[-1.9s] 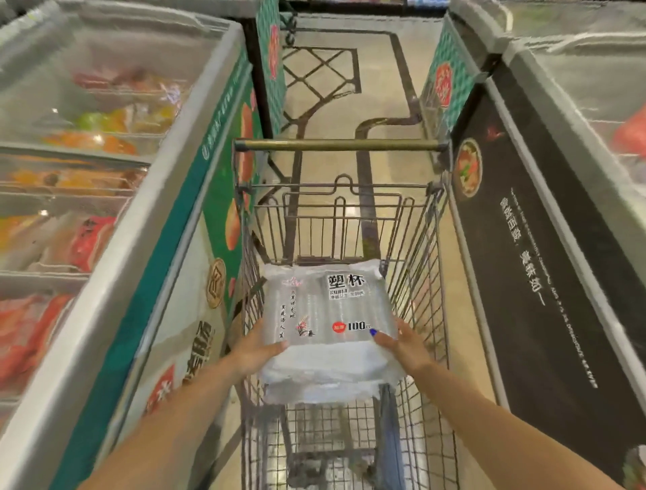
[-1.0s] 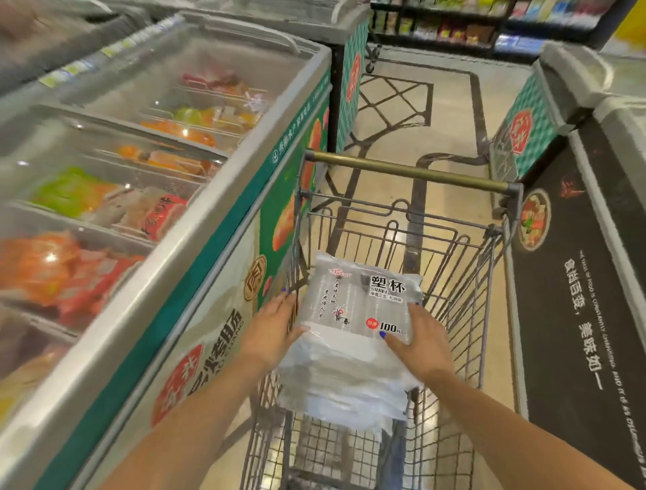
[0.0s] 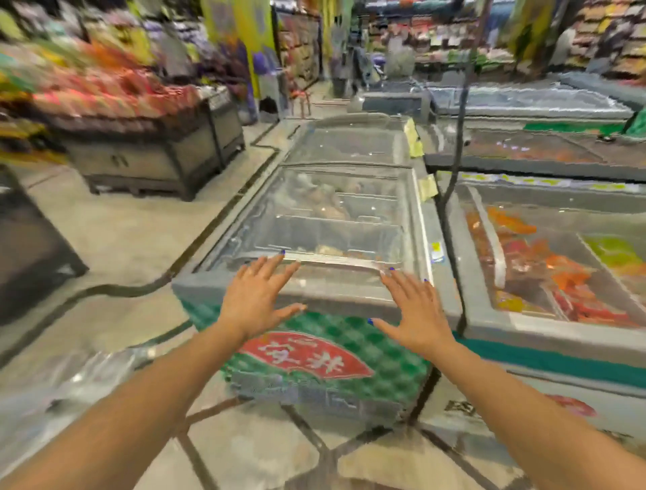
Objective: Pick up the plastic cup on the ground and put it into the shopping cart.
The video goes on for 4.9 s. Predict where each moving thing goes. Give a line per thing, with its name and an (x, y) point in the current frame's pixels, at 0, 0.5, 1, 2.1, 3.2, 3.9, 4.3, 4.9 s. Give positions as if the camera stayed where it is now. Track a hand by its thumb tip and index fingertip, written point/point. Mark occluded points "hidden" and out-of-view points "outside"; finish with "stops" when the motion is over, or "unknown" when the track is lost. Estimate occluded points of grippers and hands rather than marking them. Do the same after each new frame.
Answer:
clear pack of plastic cups: hidden hidden (97, 373) (97, 373) (101, 377) (76, 343) (17, 285) (20, 172)
left hand: (304, 305)/(296, 264) (49, 343)/(20, 305) outside outside (81, 379)/(60, 392) (62, 362)/(53, 369) outside outside
right hand: (374, 318)/(382, 274) (135, 319)/(137, 272) (81, 274)/(78, 250) (38, 275)/(37, 257) (108, 383)/(128, 369) (99, 339)/(110, 325) (50, 281)/(63, 269) (66, 181)/(84, 165)

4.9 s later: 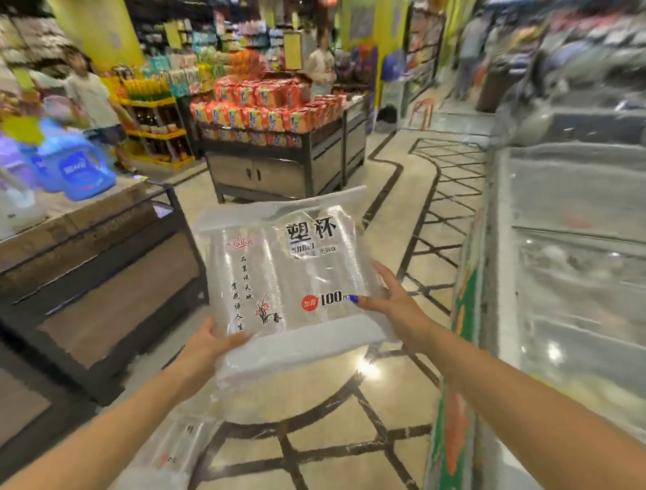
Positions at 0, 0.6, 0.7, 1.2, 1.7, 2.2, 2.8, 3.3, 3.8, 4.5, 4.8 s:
left hand: (252, 337)/(237, 313) outside outside unknown

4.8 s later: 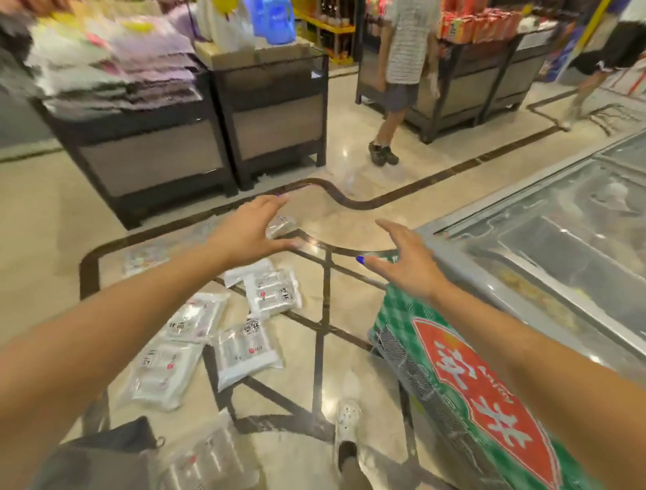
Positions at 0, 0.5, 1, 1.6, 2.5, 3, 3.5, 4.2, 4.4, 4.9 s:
clear pack of plastic cups: (273, 292) (273, 292) (273, 292) (273, 292) (272, 296) (286, 297) (281, 241) (280, 94) (296, 62) (433, 44)
left hand: (302, 244)/(288, 195) (298, 172)/(276, 152) (272, 176)/(258, 152) (257, 196)/(248, 181) (269, 271)/(263, 270) (274, 277)/(263, 280) (265, 245)/(252, 245) (267, 115)/(239, 102) (280, 89)/(252, 67) (395, 76)/(386, 34)
right hand: (362, 256)/(376, 219) (340, 179)/(345, 157) (308, 170)/(311, 154) (283, 191)/(286, 178) unknown

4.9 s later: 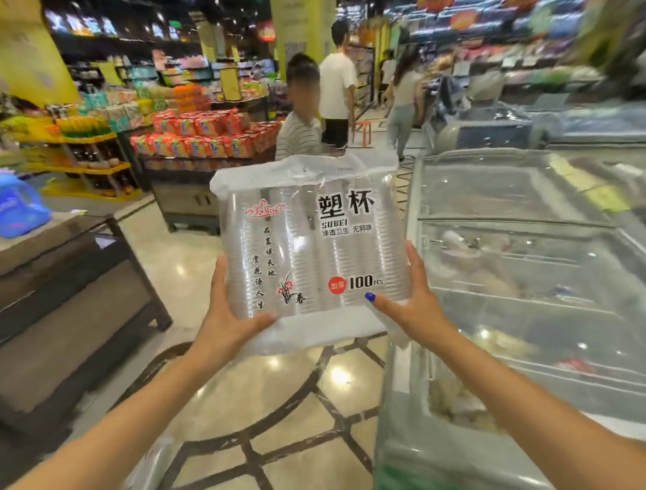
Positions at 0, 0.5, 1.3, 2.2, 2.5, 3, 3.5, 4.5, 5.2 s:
clear pack of plastic cups: (315, 253) outside hidden hidden hidden hidden hidden hidden hidden
left hand: (286, 314)/(227, 250) outside unknown
right hand: (364, 291)/(408, 232) outside unknown

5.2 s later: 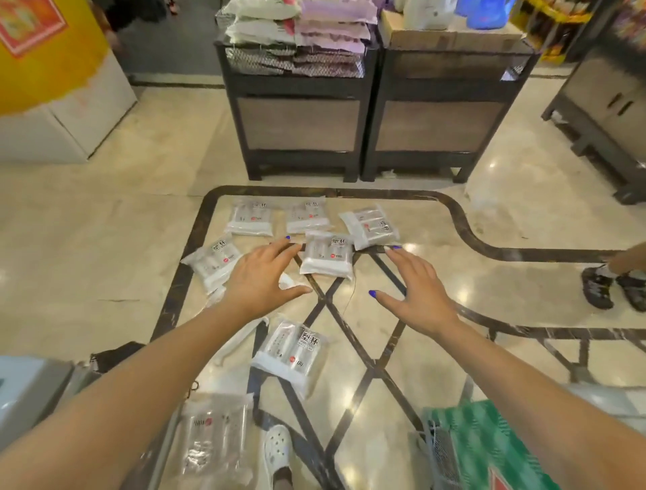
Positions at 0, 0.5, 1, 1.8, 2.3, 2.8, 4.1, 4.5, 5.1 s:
clear pack of plastic cups: (291, 355) (291, 355) (292, 348) (301, 322) (349, 219) (493, 234) hidden hidden hidden
left hand: (311, 286)/(299, 240) (276, 301)/(272, 273) (282, 342)/(275, 324) (278, 323)/(261, 306) (305, 225)/(283, 206) (431, 222)/(411, 188) unknown
right hand: (374, 289)/(387, 248) (314, 306)/(326, 283) (305, 354)/(320, 337) (314, 334)/(335, 317) (378, 244)/(412, 218) (535, 287)/(625, 276) unknown

